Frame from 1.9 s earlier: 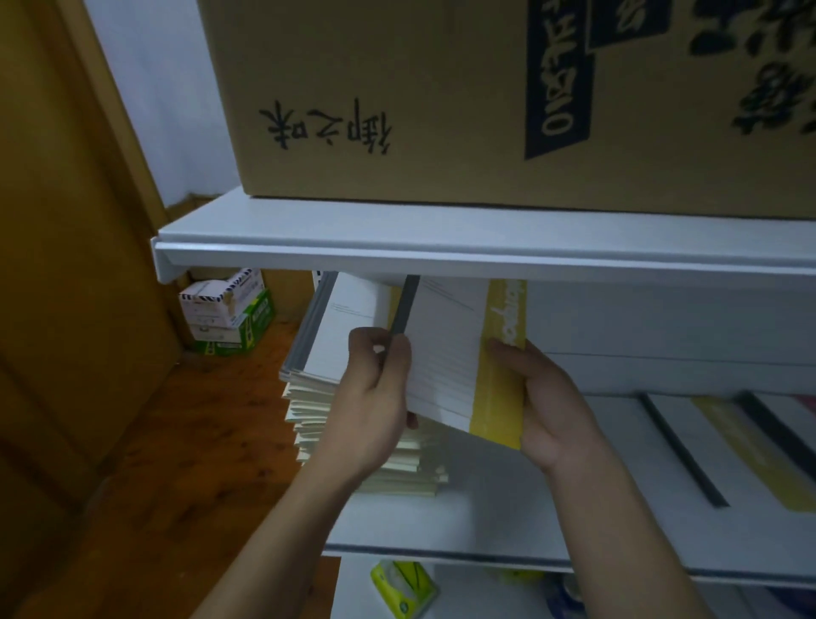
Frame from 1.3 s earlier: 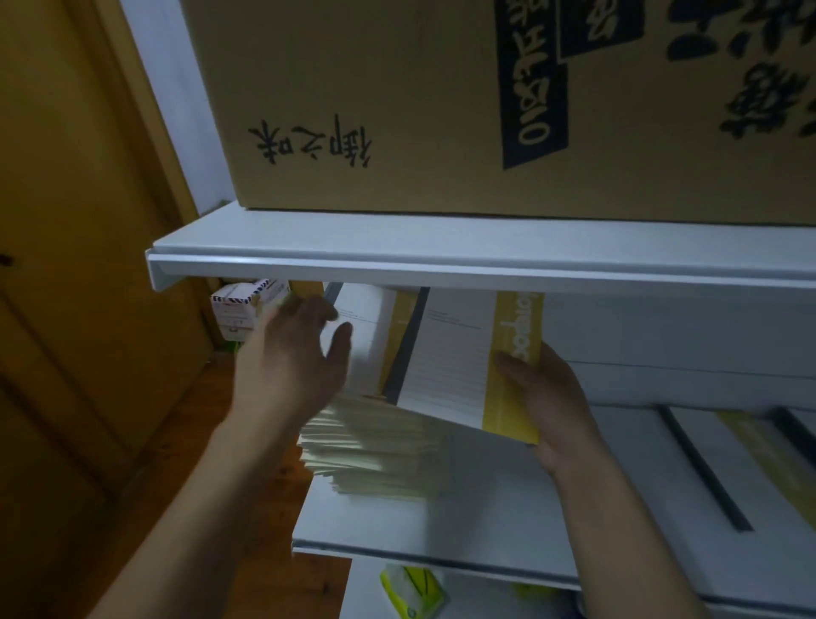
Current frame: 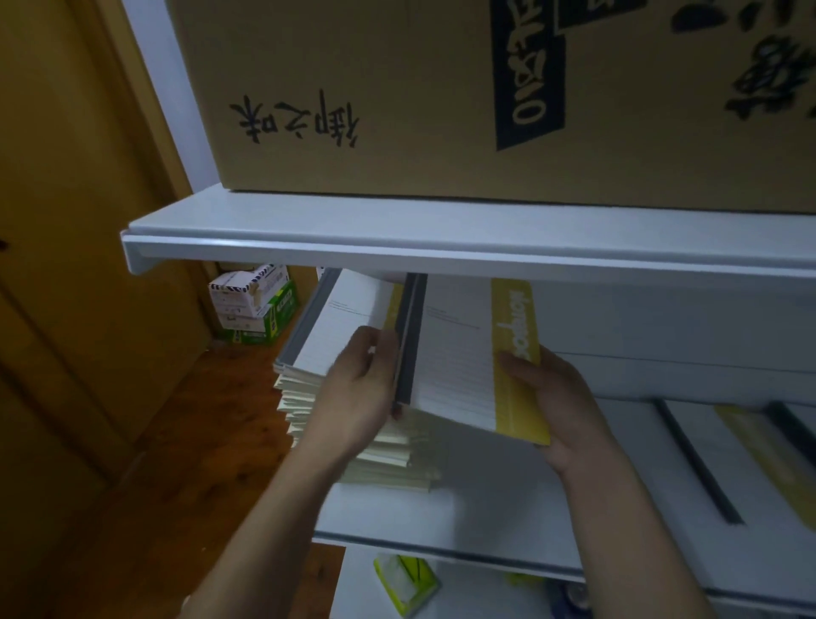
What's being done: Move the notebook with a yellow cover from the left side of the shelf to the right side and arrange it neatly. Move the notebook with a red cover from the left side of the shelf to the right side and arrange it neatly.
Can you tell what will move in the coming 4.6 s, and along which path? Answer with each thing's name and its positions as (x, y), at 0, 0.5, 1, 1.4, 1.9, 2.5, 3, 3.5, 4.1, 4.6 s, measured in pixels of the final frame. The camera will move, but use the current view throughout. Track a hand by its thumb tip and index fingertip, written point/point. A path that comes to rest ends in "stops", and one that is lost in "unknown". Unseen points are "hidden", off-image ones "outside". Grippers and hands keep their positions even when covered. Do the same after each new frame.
yellow-striped notebooks: (469, 352) (484, 364) (474, 360) (482, 367) (585, 451) (575, 458) (620, 440) (747, 448) (736, 458) (746, 461)
left hand: (391, 328)/(402, 347) (321, 327)/(305, 326) (377, 327)/(384, 324) (446, 359)/(436, 331) (539, 478)/(534, 444) (538, 496)/(534, 479) (594, 461)/(571, 432) (710, 470)/(717, 472) (722, 480)/(712, 478) (560, 387)/(523, 368)
right hand: (497, 361)/(487, 343) (514, 374)/(508, 352) (503, 365)/(495, 341) (507, 371)/(509, 344) (612, 478)/(625, 442) (616, 502)/(620, 486) (669, 489)/(682, 469) outside/(807, 474) (803, 484)/outside (604, 390)/(612, 346)

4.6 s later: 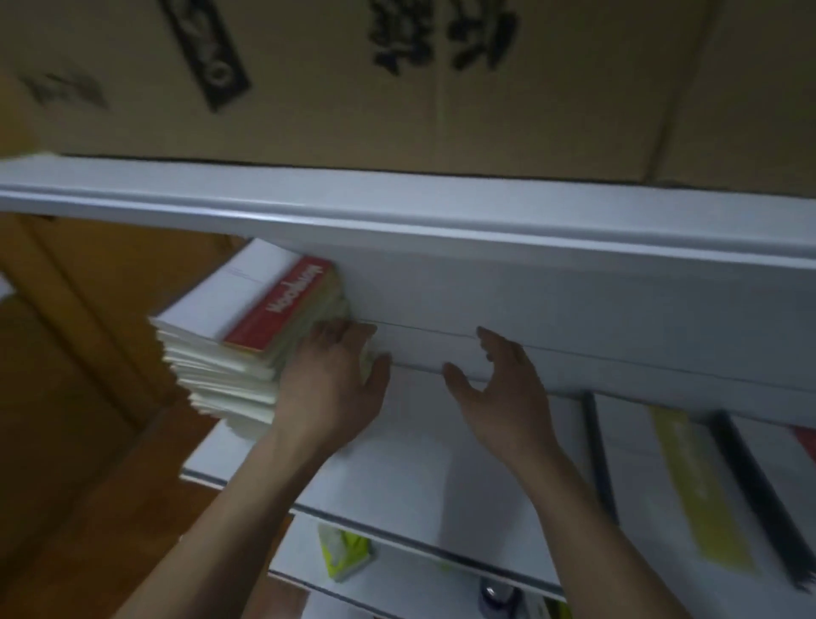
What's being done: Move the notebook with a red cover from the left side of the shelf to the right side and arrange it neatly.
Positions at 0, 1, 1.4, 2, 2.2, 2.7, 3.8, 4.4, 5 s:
red-striped notebooks: (247, 296) (364, 304) (340, 298) (347, 308) (335, 303) (298, 314) (335, 345) (442, 434) (492, 444)
left hand: (383, 357)/(368, 340) (206, 289)/(192, 283) (181, 260)/(168, 236) (206, 288)/(198, 282) (174, 266)/(169, 244) (162, 261)/(202, 270) (289, 358)/(288, 317) (391, 453)/(395, 435) (447, 459)/(444, 442)
right hand: (444, 368)/(475, 327) (333, 324)/(350, 309) (309, 312)/(322, 291) (329, 313)/(343, 294) (309, 307)/(334, 290) (306, 321)/(315, 303) (366, 370)/(377, 339) (458, 473)/(460, 454) (513, 494)/(529, 464)

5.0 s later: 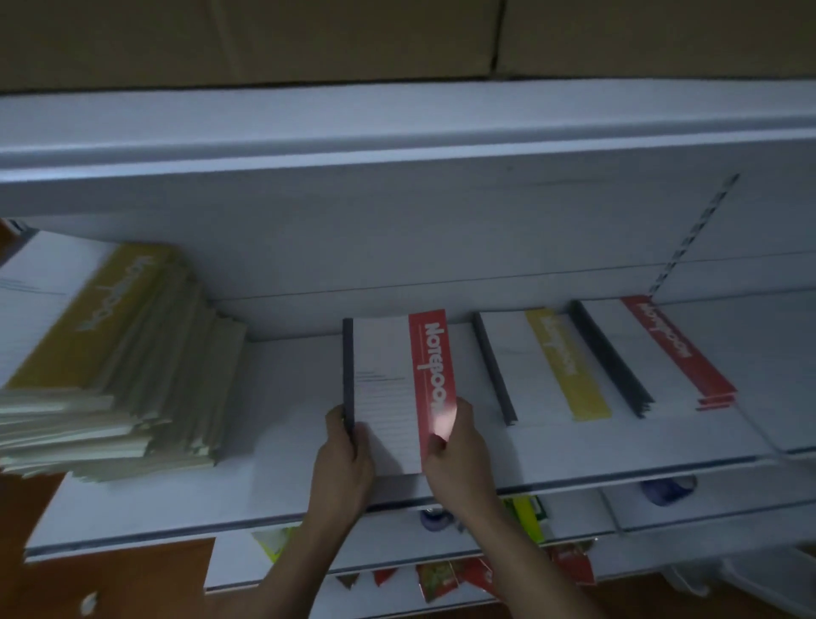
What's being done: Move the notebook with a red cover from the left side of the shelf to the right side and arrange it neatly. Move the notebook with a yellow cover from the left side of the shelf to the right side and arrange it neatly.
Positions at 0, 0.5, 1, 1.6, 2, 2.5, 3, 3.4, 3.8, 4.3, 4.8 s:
red-striped notebooks: (400, 391) (538, 361) (673, 339) (651, 348) (656, 347) (567, 337) stops
yellow-striped notebooks: (70, 310) (70, 310) (70, 310) (70, 310) (70, 310) (70, 310) (70, 310) (70, 310) (126, 317) (163, 307) (209, 309)
left hand: (360, 420)/(355, 403) (487, 374)/(503, 367) (651, 356)/(644, 337) (651, 373)/(629, 355) (655, 357)/(629, 339) (440, 376)/(403, 357) (82, 445)/(50, 417) outside outside outside outside
right hand: (430, 429)/(439, 396) (564, 395)/(582, 359) (718, 357)/(708, 349) (692, 359)/(679, 357) (674, 348)/(695, 317) (511, 349)/(524, 290) (180, 409)/(213, 343) (30, 307)/(144, 282) (143, 325)/(155, 314) (180, 317)/(174, 298) (219, 303)/(224, 288)

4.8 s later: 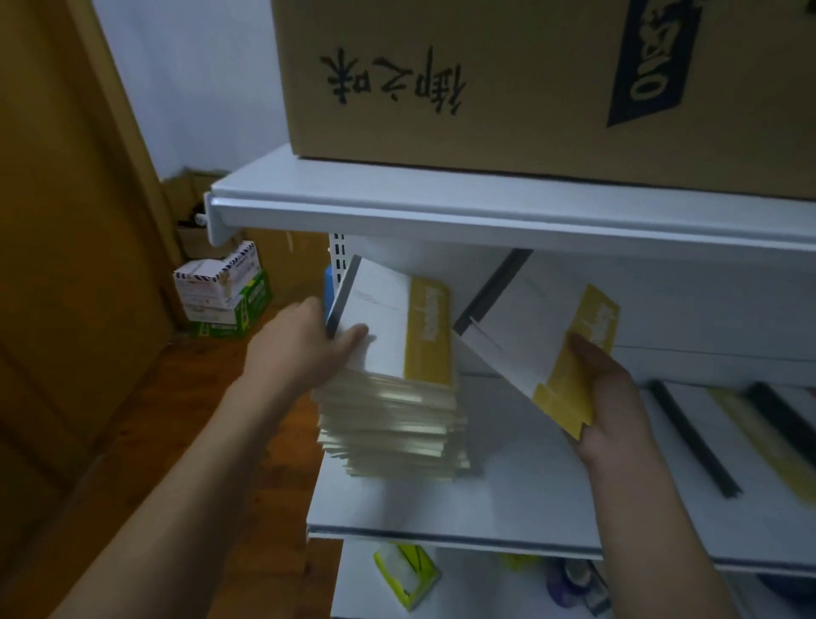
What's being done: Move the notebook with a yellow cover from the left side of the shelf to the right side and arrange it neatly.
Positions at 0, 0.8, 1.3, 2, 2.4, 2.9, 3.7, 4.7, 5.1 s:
yellow-striped notebooks: (535, 340) (471, 337) (467, 325) (459, 340) (522, 337) (489, 350) (530, 350) (533, 353) (488, 360)
left hand: (367, 318)/(335, 328) (330, 301)/(329, 291) (360, 270)/(364, 274) (381, 308)/(395, 331) (340, 299)/(349, 314) (361, 284)/(382, 309) (364, 326)/(330, 299) (359, 324)/(331, 307) (375, 301)/(379, 299)
right hand: (563, 337)/(547, 325) (485, 337)/(489, 326) (494, 307)/(491, 300) (493, 320)/(489, 316) (544, 328)/(544, 326) (528, 337)/(506, 321) (550, 343)/(537, 335) (557, 346)/(544, 342) (530, 343)/(509, 333)

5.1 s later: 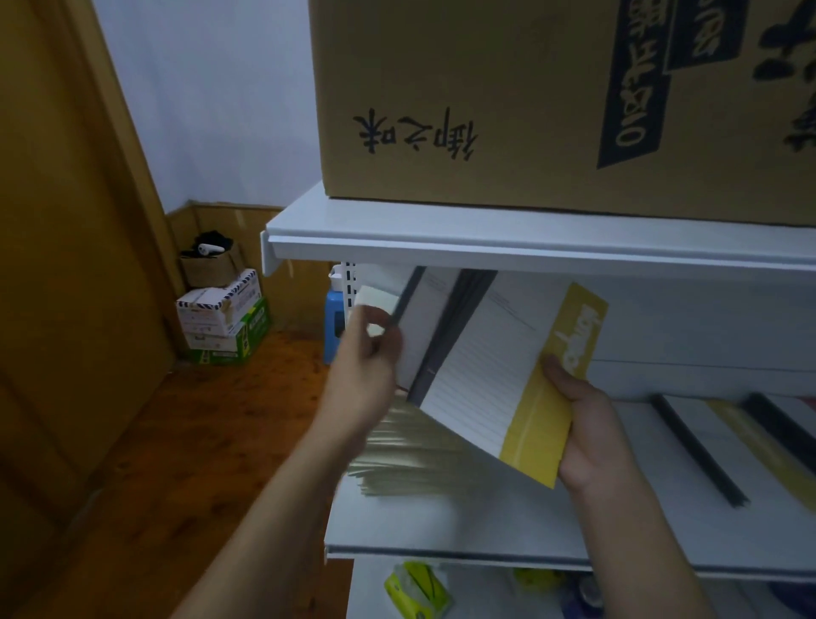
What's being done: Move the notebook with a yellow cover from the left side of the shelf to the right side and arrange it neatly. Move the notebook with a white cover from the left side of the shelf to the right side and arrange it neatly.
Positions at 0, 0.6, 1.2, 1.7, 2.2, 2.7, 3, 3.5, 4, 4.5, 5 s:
yellow-striped notebooks: (504, 373) (606, 417) (575, 456) (607, 428) (693, 452) (694, 452) (697, 451) (709, 444) stops
plain white notebooks: hidden (388, 338) (388, 338) (388, 338) (388, 338) (388, 338) (388, 338) (388, 338) (388, 338) (413, 353) (527, 361)
left hand: (395, 322)/(398, 320) (562, 432)/(548, 405) (573, 486)/(578, 466) (652, 437)/(634, 425) (750, 458)/(706, 461) (751, 475)/(718, 453) (761, 471)/(732, 457) (574, 379)/(543, 363) (367, 368)/(348, 352) (385, 356)/(373, 351) (378, 360)/(348, 348)
right hand: (538, 358)/(517, 349) (637, 435)/(647, 412) (644, 480)/(645, 458) (708, 473)/(703, 425) (796, 482)/(788, 464) (801, 476)/(784, 466) (782, 467)/(794, 437) (598, 401)/(597, 359) (422, 352)/(447, 359) (444, 347)/(459, 371) (558, 355)/(551, 343)

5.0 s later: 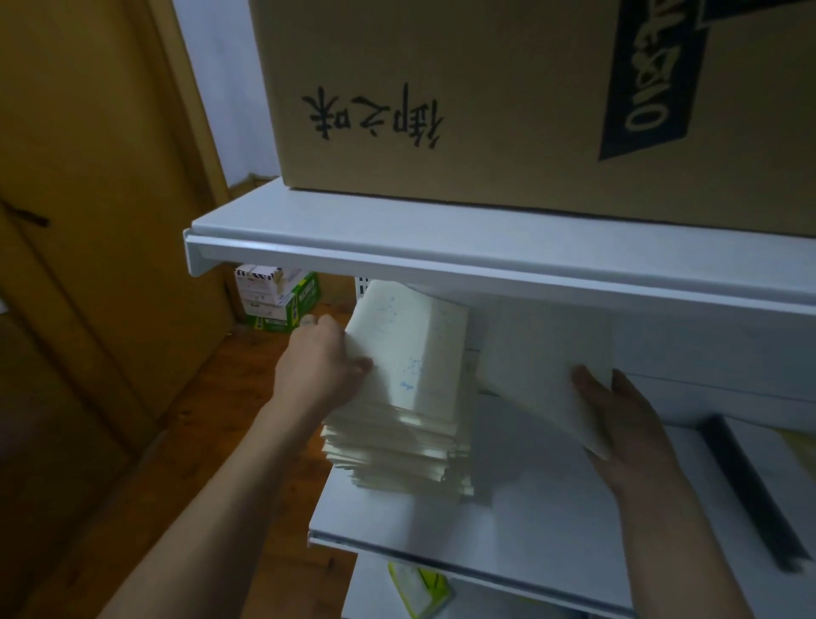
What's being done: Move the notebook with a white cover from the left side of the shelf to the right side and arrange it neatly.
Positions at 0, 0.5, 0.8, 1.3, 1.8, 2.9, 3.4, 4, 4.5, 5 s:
plain white notebooks: (546, 370) (482, 377) (502, 379) (492, 375) (515, 381) (519, 386) (510, 386) (506, 389) (492, 389) (513, 394)
left hand: (371, 356)/(342, 340) (422, 338)/(419, 348) (385, 357)/(342, 351) (425, 330)/(432, 331) (383, 357)/(346, 336) (377, 359)/(349, 344) (431, 338)/(436, 342) (380, 366)/(343, 357) (413, 342)/(424, 342) (380, 368)/(339, 356)
right hand: (572, 372)/(567, 356) (506, 376)/(507, 359) (530, 371)/(534, 353) (524, 365)/(517, 343) (544, 375)/(546, 345) (558, 381)/(541, 355) (541, 384)/(534, 364) (538, 394)/(528, 366) (528, 393)/(522, 362) (540, 397)/(527, 377)

